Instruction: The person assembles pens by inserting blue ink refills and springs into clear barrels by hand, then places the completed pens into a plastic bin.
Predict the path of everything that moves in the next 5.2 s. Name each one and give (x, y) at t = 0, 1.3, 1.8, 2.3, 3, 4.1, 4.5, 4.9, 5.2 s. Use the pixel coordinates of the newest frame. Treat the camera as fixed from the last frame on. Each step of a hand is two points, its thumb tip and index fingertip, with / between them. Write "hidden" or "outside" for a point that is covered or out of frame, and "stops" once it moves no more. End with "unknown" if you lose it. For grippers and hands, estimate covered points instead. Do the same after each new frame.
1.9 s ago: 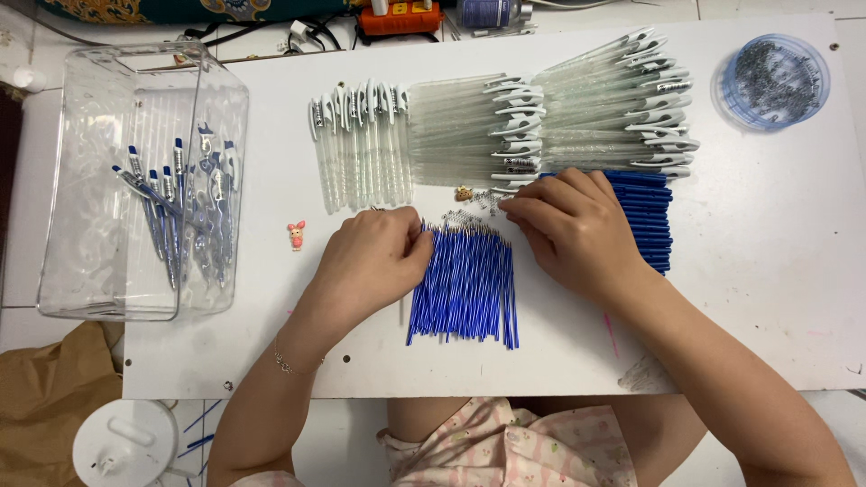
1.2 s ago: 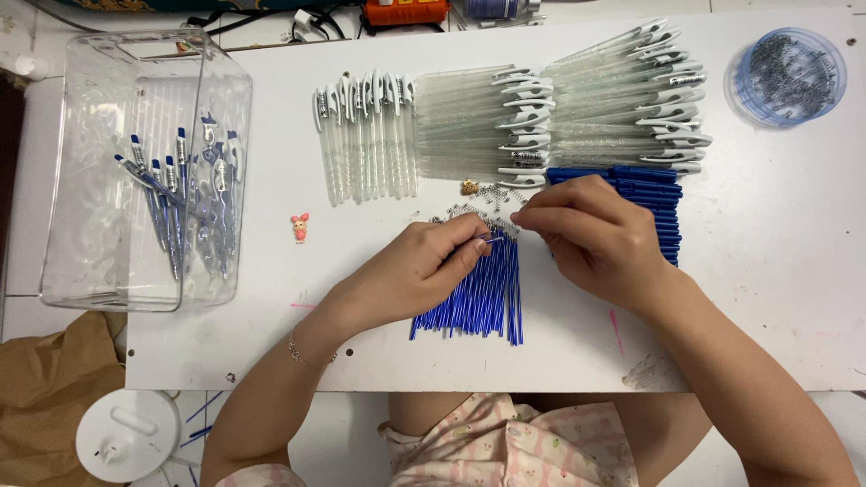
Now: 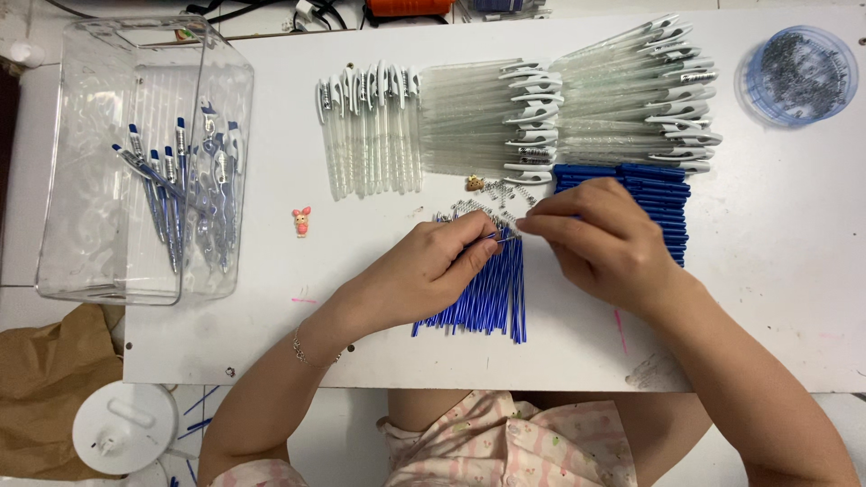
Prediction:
clear pen barrel with white clip: (329, 141) (329, 141) (329, 126) (501, 195) (503, 203) (495, 197) (486, 173) (486, 182) (485, 181)
thin blue ink refill: (457, 253) (495, 251) (573, 210) (713, 142) (661, 159) (486, 201) (479, 176) stops
dark blue pen plunger: hidden hidden hidden hidden hidden (576, 281) (640, 141) (609, 160) (606, 161)
small metal spring: (514, 225) (529, 234) (549, 227) (619, 170) (581, 178) hidden hidden hidden hidden
left hand: (487, 238)/(489, 257) (378, 155)/(382, 151) (360, 142)/(350, 150) (478, 208)/(492, 195) (474, 215)/(492, 204) (477, 213)/(485, 192) (465, 186)/(464, 175) (466, 185)/(464, 175) (453, 175)/(460, 178)
right hand: (544, 217)/(526, 230) (532, 225)/(527, 228) (551, 227)/(555, 226) (639, 173)/(638, 162) (576, 220)/(589, 166) (599, 286)/(595, 289) (662, 144)/(662, 146) (671, 144)/(648, 158) (677, 144)/(645, 161)

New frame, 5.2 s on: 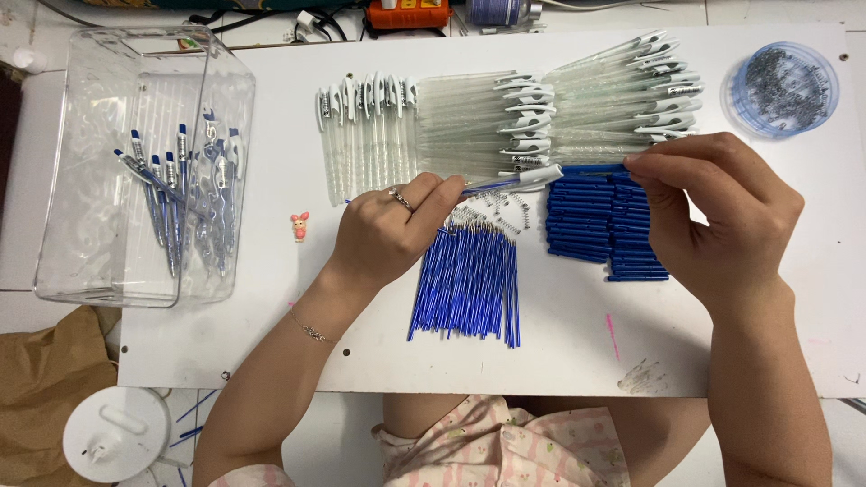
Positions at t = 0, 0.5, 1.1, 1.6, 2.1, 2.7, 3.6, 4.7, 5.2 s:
clear pen barrel with white clip: (479, 188) (479, 203) (191, 82) hidden hidden hidden hidden hidden hidden
thin blue ink refill: hidden hidden hidden hidden hidden hidden (465, 222) (515, 237) (561, 228)
dark blue pen plunger: (595, 169) (554, 204) hidden hidden hidden hidden hidden hidden hidden
small metal spring: hidden hidden hidden hidden hidden (515, 229) (512, 215) (497, 225) (535, 207)
left hand: (448, 182)/(455, 185) (460, 187)/(467, 194) (197, 139)/(198, 136) (189, 124)/(172, 118) (438, 197)/(450, 189) (459, 203)/(467, 200) (478, 217)/(484, 214) (478, 224)/(482, 173) (330, 140)/(314, 131)
right hand: (663, 154)/(633, 169) (588, 194)/(575, 196) (568, 203)/(575, 185) (559, 199)/(555, 196) (517, 228)/(521, 226) (522, 225)/(531, 228) (531, 209)/(531, 210) (518, 225)/(509, 230) (533, 204)/(530, 201)

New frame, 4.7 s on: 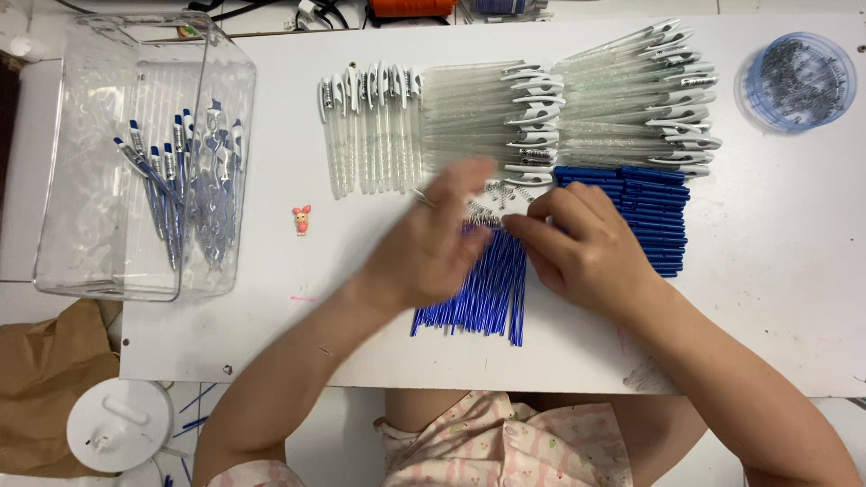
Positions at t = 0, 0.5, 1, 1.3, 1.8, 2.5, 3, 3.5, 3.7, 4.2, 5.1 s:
clear pen barrel with white clip: (330, 138) (328, 132) (302, 108) (454, 181) (479, 232) (483, 236) (484, 237) (496, 235) (484, 226) (481, 219) (450, 209)
thin blue ink refill: (521, 233) (568, 224) (572, 245) (667, 214) (655, 218) (614, 218) (648, 206) (599, 214) (551, 201) hidden hidden
dark blue pen plunger: hidden hidden hidden hidden hidden hidden hidden hidden (594, 247) (582, 262) (562, 211)
small metal spring: (502, 221) (542, 202) (555, 211) (586, 206) (582, 224) (555, 233) (561, 228) hidden hidden hidden hidden
left hand: (484, 220)/(488, 167) (332, 132)/(316, 123) (305, 122)/(307, 109) (462, 186)/(474, 167) (500, 232)/(519, 209) (501, 240)/(521, 217) (501, 240)/(521, 219) (502, 245)/(523, 229) (486, 239)/(509, 211) (485, 229)/(504, 203) (472, 194)/(478, 203)
right hand: (524, 220)/(515, 225) (540, 200)/(537, 196) (551, 200)/(544, 199) (574, 205)/(570, 199) (564, 219)/(557, 217) (547, 238)/(541, 227) (555, 229)/(552, 224) (553, 245)/(555, 214) (566, 240)/(572, 246) (577, 272)/(571, 261) (608, 206)/(583, 219)

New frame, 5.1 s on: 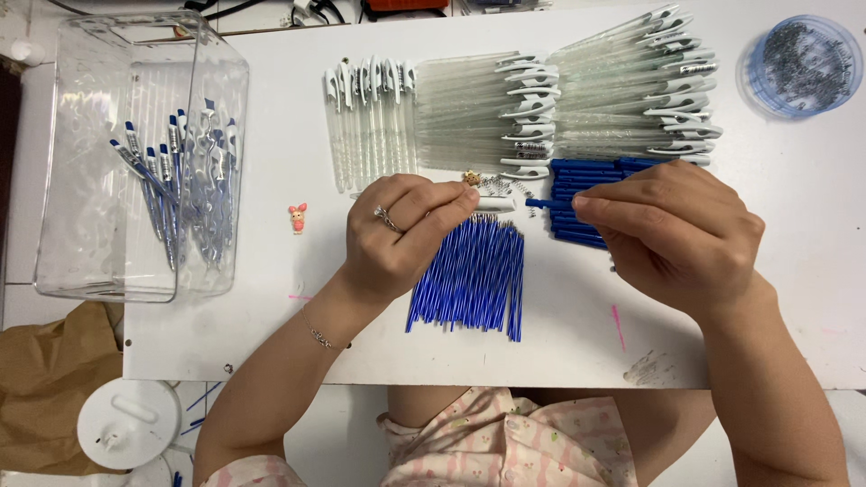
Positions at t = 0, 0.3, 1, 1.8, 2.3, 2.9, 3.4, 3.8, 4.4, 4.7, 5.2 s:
clear pen barrel with white clip: (444, 204) (453, 212) (464, 225) (471, 232) hidden hidden hidden hidden hidden hidden hidden
thin blue ink refill: hidden hidden hidden hidden hidden (419, 273) (419, 273) (417, 279) (441, 285) (453, 287) (455, 283)
dark blue pen plunger: (558, 204) (550, 217) (516, 228) (519, 235) hidden hidden hidden hidden hidden hidden hidden
small metal spring: hidden hidden hidden hidden (528, 203) (529, 195) (529, 203) (520, 211) (511, 209) (504, 223) (504, 229)
left hand: (467, 189)/(473, 197) (473, 201)/(484, 207) (486, 211)/(495, 215) (484, 215)/(467, 211) (445, 189)/(453, 183) (163, 162)/(141, 146) (438, 232)/(398, 245) (422, 245)/(393, 262) (458, 261)/(445, 272) (469, 268)/(455, 277) (472, 267)/(460, 276)
right hand: (604, 199)/(579, 211) (591, 218)/(560, 221) (549, 230)/(538, 226) (552, 230)/(555, 231) (565, 240)/(549, 214) (531, 199)/(534, 205) (528, 209)/(543, 212) (526, 209)/(542, 218) (541, 206)/(514, 216) (540, 210)/(510, 222) (538, 218)/(507, 229)

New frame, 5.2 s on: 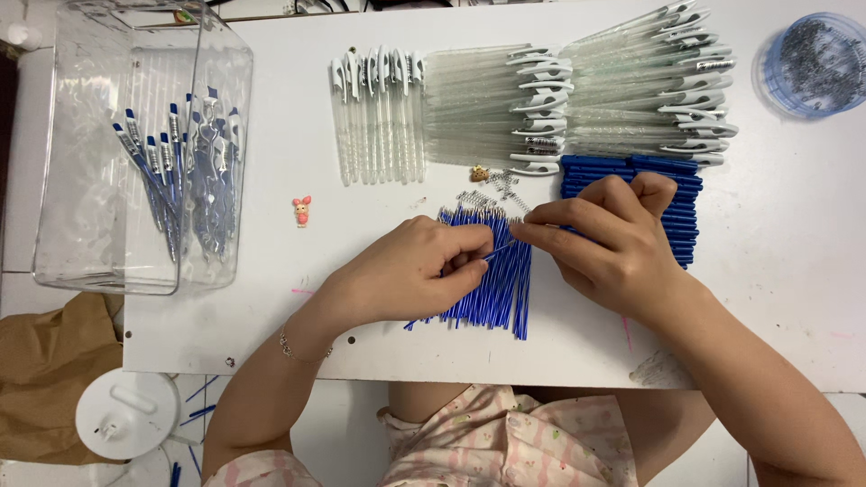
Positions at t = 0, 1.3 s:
thin blue ink refill: (461, 281) (697, 176)
small metal spring: (513, 227) (625, 187)
left hand: (478, 265)/(467, 275) (462, 213)/(443, 234)
right hand: (548, 217)/(516, 228) (622, 185)/(616, 189)

